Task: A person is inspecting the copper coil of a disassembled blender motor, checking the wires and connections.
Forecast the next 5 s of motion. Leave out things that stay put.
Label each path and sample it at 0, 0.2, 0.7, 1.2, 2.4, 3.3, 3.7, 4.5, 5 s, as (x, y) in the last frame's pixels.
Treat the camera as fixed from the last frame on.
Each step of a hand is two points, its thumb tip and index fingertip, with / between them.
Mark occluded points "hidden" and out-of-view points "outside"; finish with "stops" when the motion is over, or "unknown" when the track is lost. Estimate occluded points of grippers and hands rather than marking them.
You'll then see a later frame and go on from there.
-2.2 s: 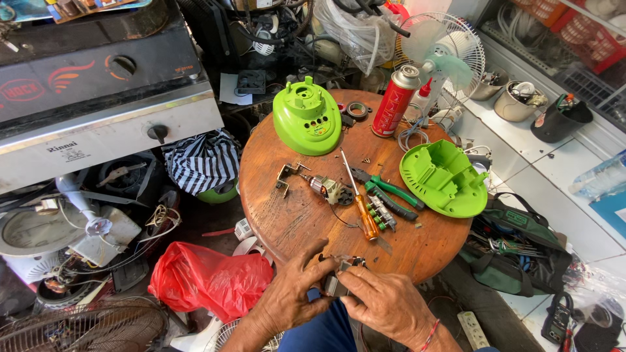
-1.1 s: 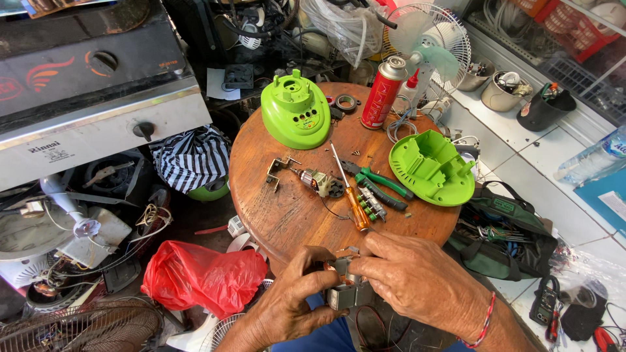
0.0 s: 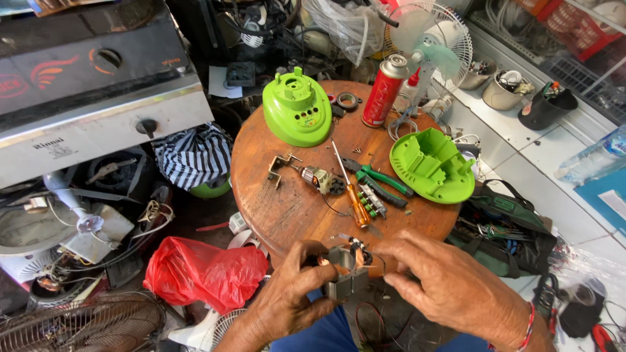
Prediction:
motor stator with copper coils: (346, 271) (346, 270) (340, 270) (355, 269) (368, 275) (354, 248) (351, 247) (338, 241) (342, 240)
left hand: (340, 299)/(341, 269) (337, 295)/(341, 269) (341, 297)/(353, 277) (350, 306)/(350, 268) (365, 313)/(360, 269) (359, 267)/(336, 240) (344, 257)/(330, 237) (318, 253)/(308, 230) (327, 256)/(313, 233)
right hand: (388, 279)/(374, 253) (395, 268)/(384, 259) (365, 273)/(359, 277) (398, 269)/(384, 241) (405, 257)/(361, 246) (364, 261)/(368, 258) (361, 262)/(360, 259) (345, 288)/(339, 275) (358, 291)/(348, 288)

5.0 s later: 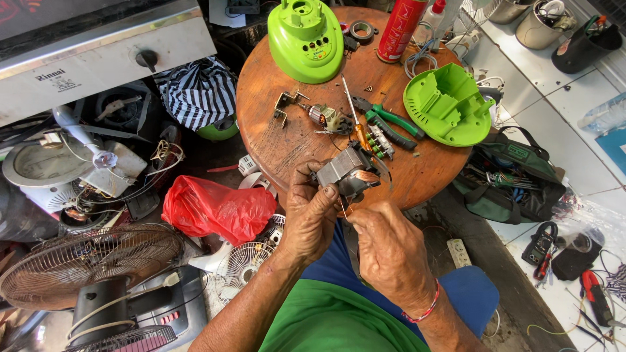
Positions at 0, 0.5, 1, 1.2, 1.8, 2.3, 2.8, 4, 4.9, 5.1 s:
motor stator with copper coils: (348, 173) (353, 175) (354, 179) (361, 188) (367, 197) (371, 196) (366, 192) (361, 214) (359, 208) (362, 206)
left hand: (333, 188)/(319, 167) (337, 183)/(327, 171) (336, 186)/(326, 176) (338, 188)/(338, 174) (362, 241)/(351, 173) (358, 233)/(353, 165) (346, 221)/(359, 190) (337, 242)/(357, 199) (357, 238)/(364, 180) (358, 235)/(365, 182)
right hand: (361, 220)/(351, 217) (361, 222)/(351, 217) (366, 222)/(357, 215) (369, 223)/(359, 218) (378, 235)/(358, 225) (388, 248)/(379, 241) (397, 209)/(402, 178) (400, 224)/(396, 219) (393, 206)/(388, 203) (394, 203)/(387, 198)

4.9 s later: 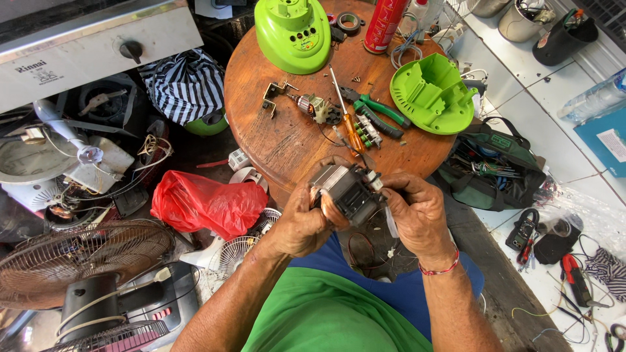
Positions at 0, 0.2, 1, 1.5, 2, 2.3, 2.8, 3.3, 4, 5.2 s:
motor stator with copper coils: (347, 193) (350, 190) (359, 184) (362, 186) (363, 187) (358, 183) (344, 179) (324, 210) (328, 234) (344, 223)
left hand: (346, 221)/(352, 165) (347, 217)/(352, 166) (360, 210)/(369, 175) (361, 211)/(365, 169) (360, 211)/(360, 160) (362, 211)/(360, 155) (347, 214)/(348, 186) (328, 222)/(366, 178) (343, 243)/(359, 207) (343, 225)/(346, 198)
right hand: (380, 189)/(375, 187) (381, 187)/(374, 182) (384, 174)/(374, 173) (377, 175)/(371, 177) (377, 176)/(366, 168) (390, 169)/(381, 170) (391, 166)/(382, 168) (384, 194)/(379, 192) (370, 199)/(364, 197) (356, 206)/(341, 205)

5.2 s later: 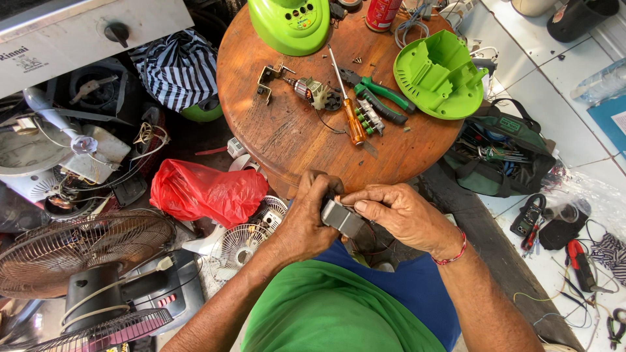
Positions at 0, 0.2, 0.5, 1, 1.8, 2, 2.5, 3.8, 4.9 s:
motor stator with copper coils: (342, 217) (341, 225) (340, 227) (334, 207) (338, 203) (338, 199) (348, 196) (344, 188) (341, 191)
left hand: (342, 218)/(345, 191) (331, 238)/(339, 201) (336, 241)/(338, 203) (336, 223)/(328, 189) (331, 192)/(332, 184) (328, 185)/(332, 190) (337, 177)/(348, 193) (348, 170)/(340, 173) (349, 180)/(340, 189)
right hand: (355, 200)/(339, 199) (352, 209)/(338, 211) (349, 211)/(339, 214) (363, 195)/(350, 184) (347, 180)/(337, 177) (349, 183)/(339, 173) (357, 182)/(353, 169) (359, 198)/(357, 185) (355, 203)/(358, 194)

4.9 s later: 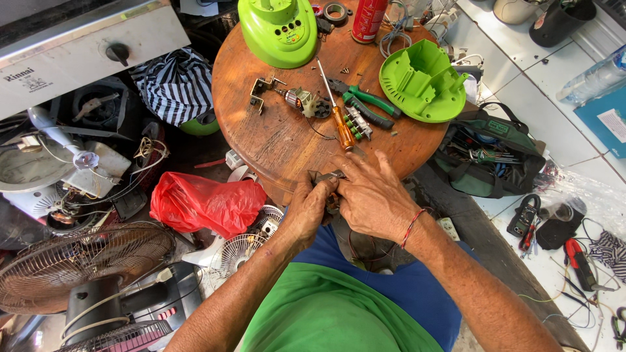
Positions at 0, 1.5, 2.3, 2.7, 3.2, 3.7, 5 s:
motor stator with copper coils: (331, 192) (335, 192) (341, 197) (342, 201) (344, 203) (341, 200) (355, 201)
left hand: (338, 180)/(331, 190) (345, 187)/(336, 188) (338, 181)/(322, 174) (340, 184)/(340, 193) (334, 181)/(344, 194) (337, 180)/(341, 190) (340, 180)/(339, 184)
right hand: (345, 202)/(347, 195) (355, 213)/(358, 203) (360, 202)/(359, 198) (351, 198)/(355, 200) (357, 193)/(361, 190) (351, 203)/(345, 210) (355, 218)/(346, 217)

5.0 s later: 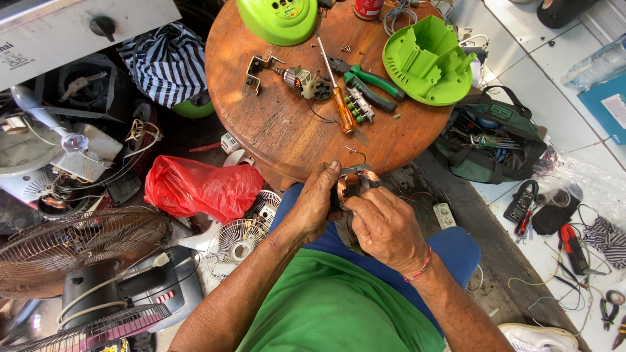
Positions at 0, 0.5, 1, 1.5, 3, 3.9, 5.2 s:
motor stator with copper coils: (356, 187) (356, 185) (351, 175) (339, 173) (346, 179) stops
left hand: (340, 166)/(339, 170) (349, 203)/(348, 173) (346, 194)/(342, 168) (321, 194)/(329, 160) (313, 196)/(347, 173) (327, 204)/(345, 151) (328, 210)/(346, 142)
right hand: (357, 205)/(348, 204) (367, 201)/(350, 200) (379, 195)/(362, 189) (363, 202)/(373, 170) (347, 200)/(341, 206) (361, 203)/(370, 214) (362, 190)/(357, 180)

